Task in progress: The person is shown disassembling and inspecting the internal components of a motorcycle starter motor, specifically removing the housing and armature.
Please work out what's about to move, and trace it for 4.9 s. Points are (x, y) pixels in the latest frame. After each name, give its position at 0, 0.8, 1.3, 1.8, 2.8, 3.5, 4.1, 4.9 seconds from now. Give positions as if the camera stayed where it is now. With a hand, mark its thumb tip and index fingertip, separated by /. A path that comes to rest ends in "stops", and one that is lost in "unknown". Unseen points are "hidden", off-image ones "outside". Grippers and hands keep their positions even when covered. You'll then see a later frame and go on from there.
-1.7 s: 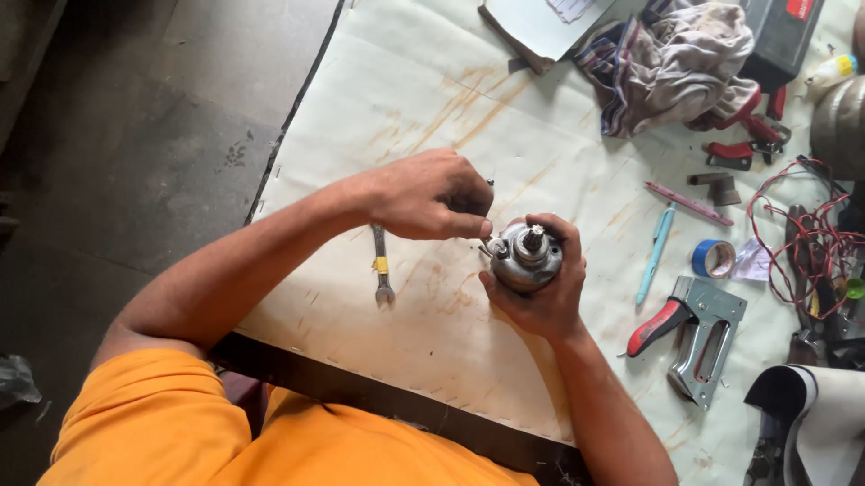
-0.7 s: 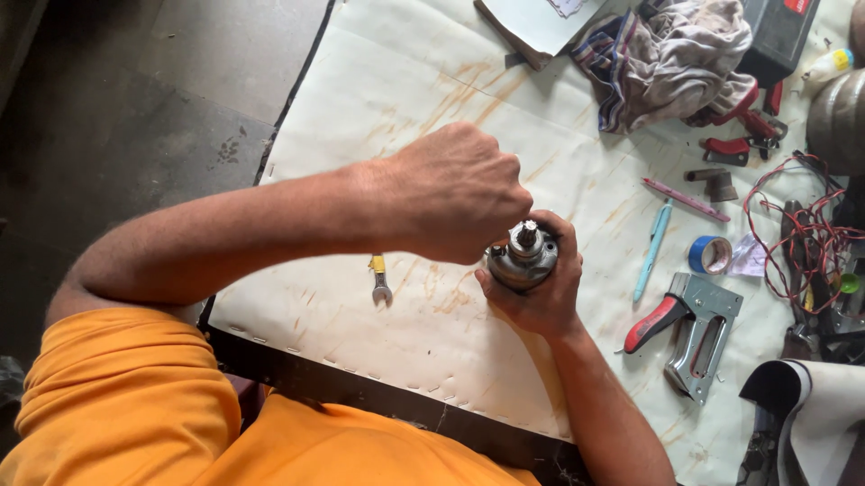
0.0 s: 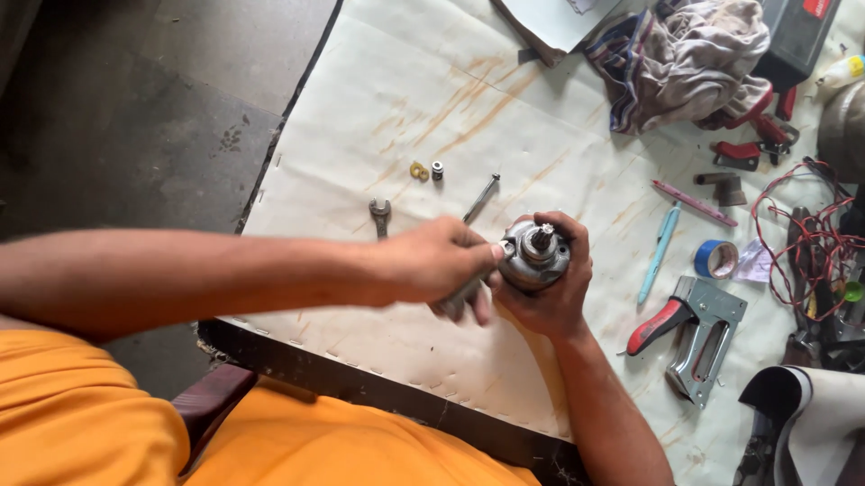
shiny silver open-end wrench: (469, 282) (555, 287) (469, 259) (493, 203) (474, 319) (479, 209) (494, 203) (498, 282)
left hand: (504, 248)/(494, 286) (562, 281)/(584, 310) (467, 267)/(472, 269) (502, 213)/(479, 209) (499, 296)/(494, 325) (492, 211)/(468, 221) (505, 214)/(473, 213) (500, 267)/(502, 301)

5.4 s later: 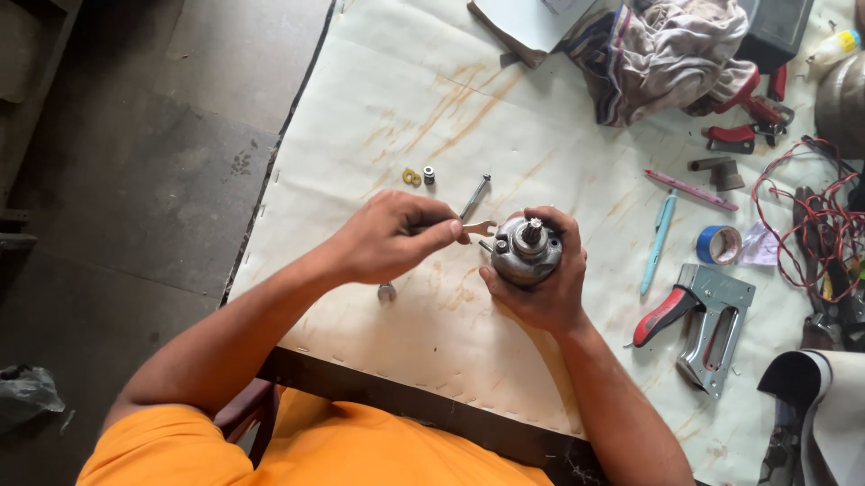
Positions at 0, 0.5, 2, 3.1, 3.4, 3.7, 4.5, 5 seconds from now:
shiny silver open-end wrench: (446, 231) (459, 230) hidden (463, 228) (462, 226) (467, 228) (497, 308) (473, 232)
left hand: (456, 228)/(459, 240) (470, 227)/(459, 245) (473, 267)/(473, 264) (478, 238)/(457, 240) (478, 237)/(453, 238) (484, 242)/(462, 249) (501, 316)/(503, 316) (492, 245)/(484, 242)
right hand: (484, 268)/(532, 212) (484, 268)/(531, 212) (489, 278)/(536, 219) stops

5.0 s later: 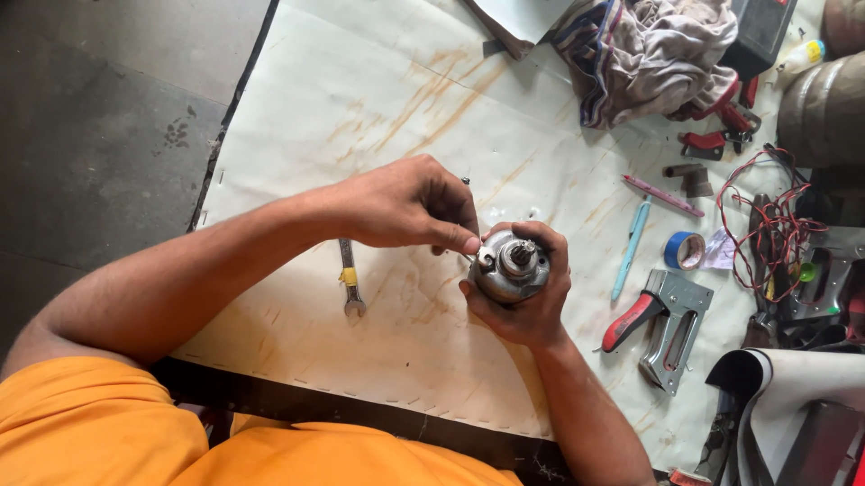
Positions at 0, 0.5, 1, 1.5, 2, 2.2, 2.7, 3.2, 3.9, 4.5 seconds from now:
shiny silver open-end wrench: (457, 235) (462, 223) (473, 222) (476, 230) (439, 267) (444, 290) (457, 257) (471, 221) (483, 214) (467, 336)
left hand: (477, 252)/(466, 245) (476, 231)/(444, 219) (478, 251)/(454, 220) (469, 267)/(443, 236) (479, 271)/(444, 282) (479, 279)/(456, 305) (486, 294)/(481, 296) (489, 235)/(455, 235) (491, 256)/(463, 224) (474, 335)/(463, 353)

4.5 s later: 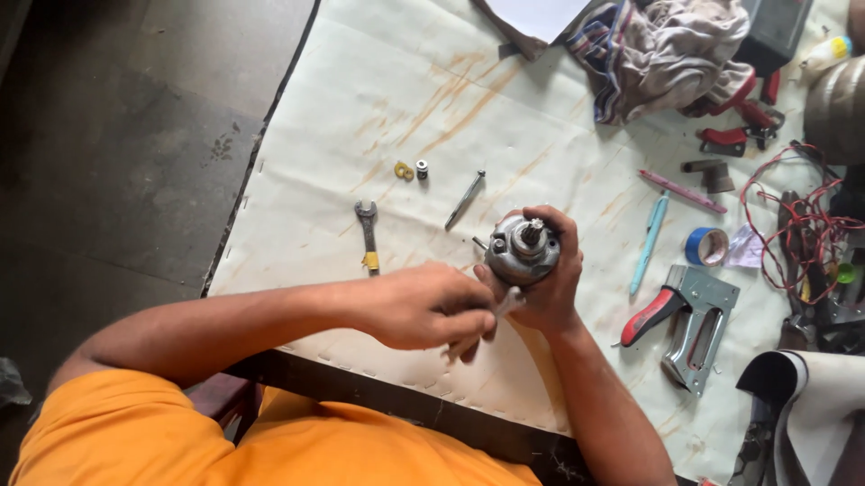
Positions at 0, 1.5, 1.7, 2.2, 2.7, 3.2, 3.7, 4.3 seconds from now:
shiny silver open-end wrench: (484, 324) (462, 272) (502, 321) (451, 207) (489, 194) (449, 245) (488, 319) (465, 209)
left hand: (490, 322)/(481, 342) (472, 263)/(473, 282) (501, 293)/(497, 319) (466, 204)/(457, 211) (495, 209)/(489, 204) (467, 251)/(452, 254) (493, 285)/(484, 305) (479, 227)/(463, 227)

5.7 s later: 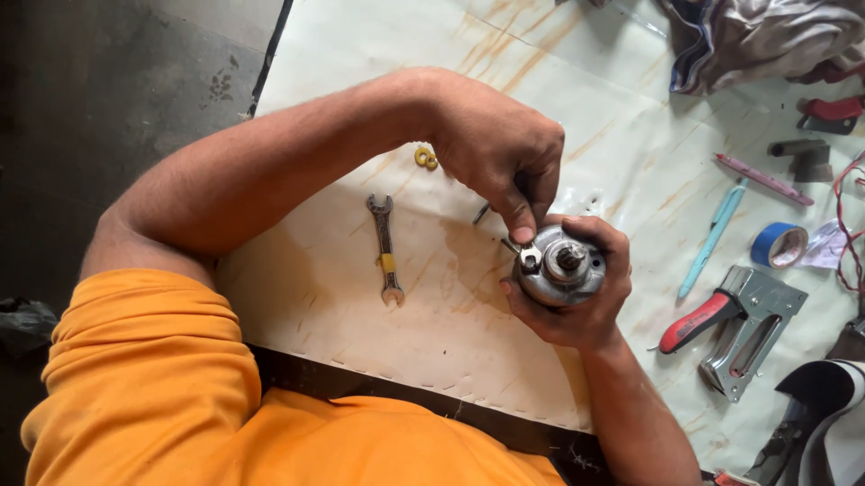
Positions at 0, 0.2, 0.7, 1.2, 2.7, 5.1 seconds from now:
starter motor: (561, 266) (563, 264) (573, 262) (574, 260) (564, 292) (552, 292)
shiny silver open-end wrench: (518, 216) (520, 214) (492, 252) (544, 312) (484, 263) (412, 341)
left hand: (521, 252)/(510, 236) (523, 247)/(521, 231) (529, 260)/(496, 269) (547, 294)/(564, 323) (500, 270)/(527, 263) unknown
right hand: (509, 281)/(577, 221) (510, 280)/(577, 221) (518, 272)/(587, 218) (525, 280)/(587, 218) (514, 308)/(572, 246) (519, 311)/(574, 253)

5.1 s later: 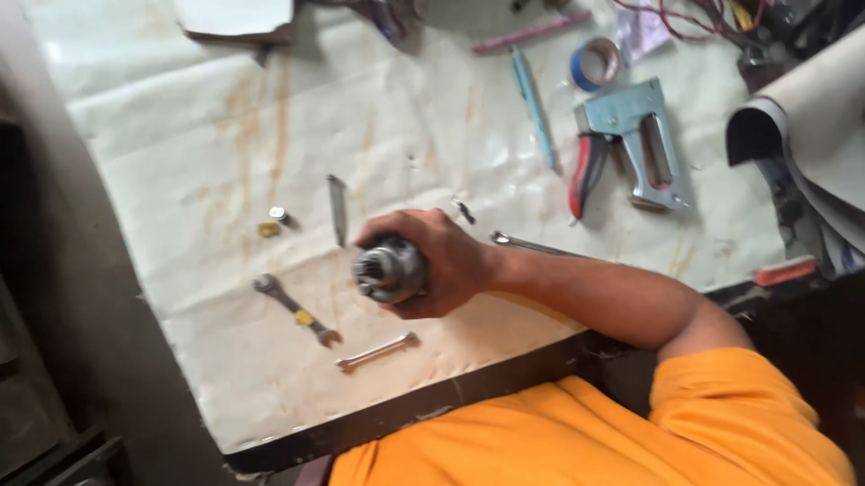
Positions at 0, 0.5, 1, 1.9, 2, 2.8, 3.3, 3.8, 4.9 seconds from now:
starter motor: (391, 270) (392, 293) (415, 269) (408, 283) stops
shiny silver open-end wrench: (377, 352) (377, 352) (377, 352) (320, 310) (327, 297) (342, 306) (364, 348) (335, 330) (346, 283)
right hand: (387, 300)/(368, 236) (379, 328)/(372, 261) (393, 316)/(388, 242) (390, 327)/(379, 254) (389, 330)/(377, 254) (388, 323)/(374, 254) (386, 321)/(378, 247) stops

